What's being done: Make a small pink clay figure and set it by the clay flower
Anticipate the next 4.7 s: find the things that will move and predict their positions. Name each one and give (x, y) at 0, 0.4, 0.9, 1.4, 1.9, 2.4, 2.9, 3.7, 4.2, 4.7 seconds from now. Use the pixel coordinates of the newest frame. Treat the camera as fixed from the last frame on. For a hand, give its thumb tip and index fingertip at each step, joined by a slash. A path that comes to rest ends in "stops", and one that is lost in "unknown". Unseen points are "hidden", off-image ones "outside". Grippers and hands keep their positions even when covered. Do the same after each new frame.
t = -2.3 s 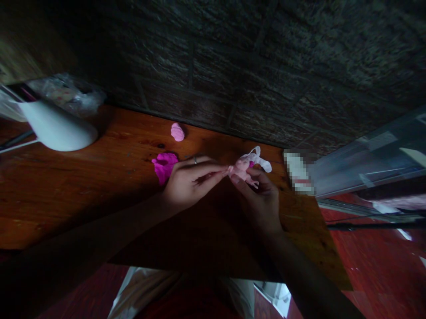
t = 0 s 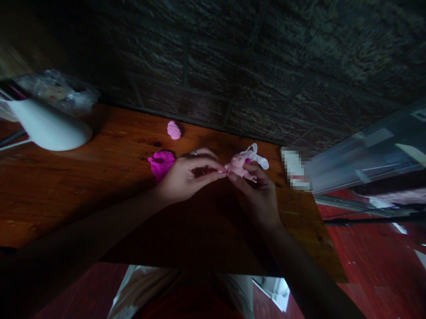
pink clay figure: (238, 167) (235, 170) (231, 172) (237, 168) (237, 168) (231, 172) (231, 171) (238, 168) stops
left hand: (226, 175)/(226, 175) (223, 174)/(226, 170) (219, 177)/(225, 178) (220, 182)/(219, 174) (220, 177)/(221, 176) (223, 173)/(221, 180) (223, 178)/(226, 176) (225, 178)/(225, 172) (222, 171)/(226, 172) (223, 172)/(225, 170)

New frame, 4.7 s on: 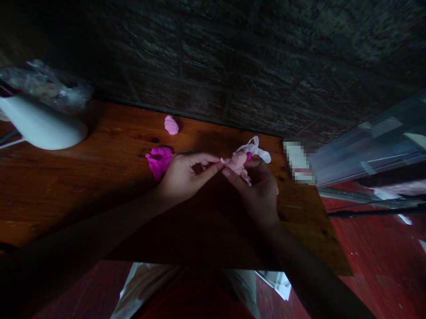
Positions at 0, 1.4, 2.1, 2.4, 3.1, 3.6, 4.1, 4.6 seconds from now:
left hand: (222, 167)/(224, 166) (223, 166)/(225, 163) (226, 168)/(224, 162) (224, 165)/(226, 163) (225, 170)/(221, 161) (224, 163)/(220, 159) (222, 168)/(222, 152) (226, 167)/(224, 160)
right hand: (223, 172)/(239, 166) (227, 171)/(235, 163) (228, 170)/(237, 162) (224, 173)/(233, 164) (237, 164)/(242, 160) (231, 168)/(239, 162) (231, 166)/(237, 162) (234, 165)/(239, 161)

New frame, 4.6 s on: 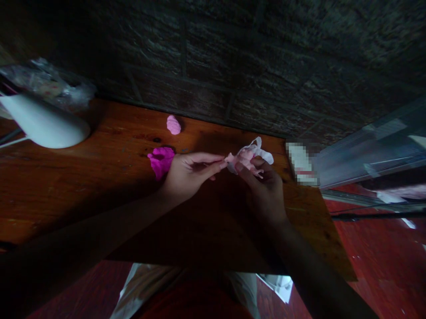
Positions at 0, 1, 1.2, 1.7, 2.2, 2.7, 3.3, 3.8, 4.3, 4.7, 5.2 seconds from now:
pink clay figure: (244, 161) (241, 164) (241, 165) (240, 166) (239, 166) (239, 167) (243, 164) (240, 165) (229, 171) (226, 168) (215, 160)
left hand: (228, 168)/(227, 161) (221, 157)/(220, 160) (225, 166)/(223, 164) (230, 172)/(224, 172) (224, 157)/(221, 159) (229, 169)/(225, 169) (216, 143)/(215, 154) (220, 164)/(228, 155) (225, 161)/(231, 157) (223, 162)/(229, 155) (213, 152)/(220, 139)
right hand: (237, 166)/(242, 162) (230, 170)/(240, 166) (232, 170)/(240, 165) (229, 170)/(238, 165) (230, 172)/(238, 165) (230, 172)/(237, 167) (235, 169)/(243, 164) (233, 173)/(237, 161) (226, 181)/(234, 159) (227, 180)/(232, 160) (237, 182)/(239, 154)

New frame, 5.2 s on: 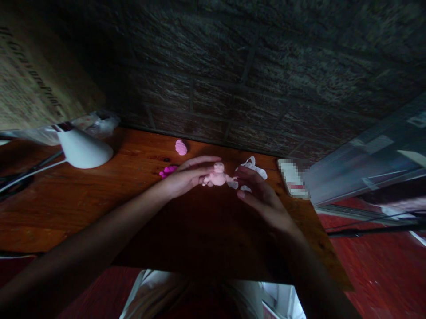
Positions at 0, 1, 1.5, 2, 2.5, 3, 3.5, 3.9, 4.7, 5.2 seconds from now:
pink clay figure: (217, 176) (279, 192) (232, 200) (229, 208) stops
small pale pink clay piece: hidden (210, 182) (214, 177) (221, 181) (227, 182) (227, 179) (227, 178) (227, 179) (224, 180) (224, 183)
left hand: (215, 170)/(221, 160) (216, 189)/(218, 182) (220, 183)/(219, 177) (227, 187)/(226, 180) (229, 185)/(229, 177) (227, 183)/(224, 174) (229, 183)/(229, 178) (230, 182)/(230, 178) (228, 182)/(227, 180) (225, 181)/(226, 183)
right hand: (235, 194)/(236, 172) (274, 199)/(276, 188) (234, 210)/(232, 191) (233, 186)/(228, 175) (229, 184)/(226, 182) (227, 184)/(225, 178) (228, 178)/(225, 179) (227, 179)/(225, 179) (226, 179)/(224, 177) (225, 182)/(224, 175)

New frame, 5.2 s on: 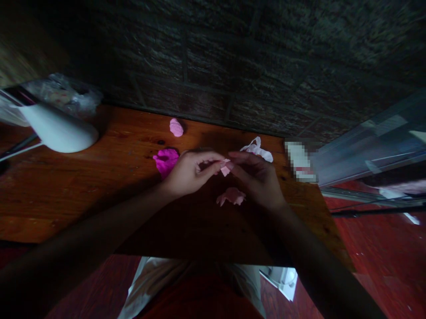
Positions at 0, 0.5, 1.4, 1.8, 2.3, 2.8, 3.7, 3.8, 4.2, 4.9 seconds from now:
pink clay figure: (232, 196) (232, 196) (232, 196) (232, 196) (232, 196) (232, 196) (234, 190) (233, 186) (233, 180) (233, 178)
small pale pink clay piece: (226, 167) (225, 166) (228, 165) (228, 162) (228, 162) (225, 162) (242, 166) (241, 166) (239, 164) (237, 166)
left hand: (227, 164)/(228, 166) (231, 168)/(229, 169) (231, 168)/(227, 177) (229, 166)/(227, 171) (227, 165)/(228, 172) (229, 167)/(223, 172) (238, 198)/(237, 160) (239, 193)/(236, 163) (236, 189)/(233, 160) (236, 185)/(234, 160)
right hand: (227, 166)/(225, 158) (226, 165)/(224, 160) (232, 162)/(229, 160) (230, 165)/(226, 160) (230, 166)/(228, 160) (230, 166)/(227, 160) (243, 167)/(240, 163) (242, 168)/(238, 163) (241, 167)/(238, 162) (239, 169)/(235, 164)

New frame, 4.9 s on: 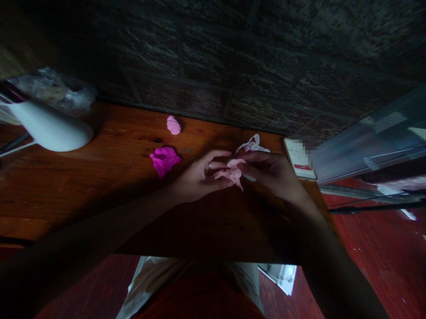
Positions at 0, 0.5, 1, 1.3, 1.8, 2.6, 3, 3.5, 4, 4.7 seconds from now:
pink clay figure: (231, 175) (230, 175) (228, 181) (221, 184) (213, 194) stops
small pale pink clay piece: (235, 163) (234, 164) (233, 160) (229, 166) (225, 161) (222, 159) (227, 155) (229, 153) (226, 153) (234, 155)
left hand: (234, 183)/(232, 157) (232, 183)/(229, 154) (232, 188)/(233, 171) (228, 170)/(227, 158) (226, 163)/(223, 160) (225, 156)/(221, 156) (225, 159)/(223, 158) (228, 159)/(223, 155) (223, 157)/(219, 154) (222, 179)/(229, 161)
right hand: (237, 166)/(232, 162) (236, 167)/(230, 163) (238, 162)/(235, 155) (232, 167)/(230, 161) (228, 165)/(228, 157) (222, 165)/(223, 163) (228, 159)/(230, 158) (229, 158)/(230, 155) (227, 159)/(228, 158) (233, 156)/(233, 153)

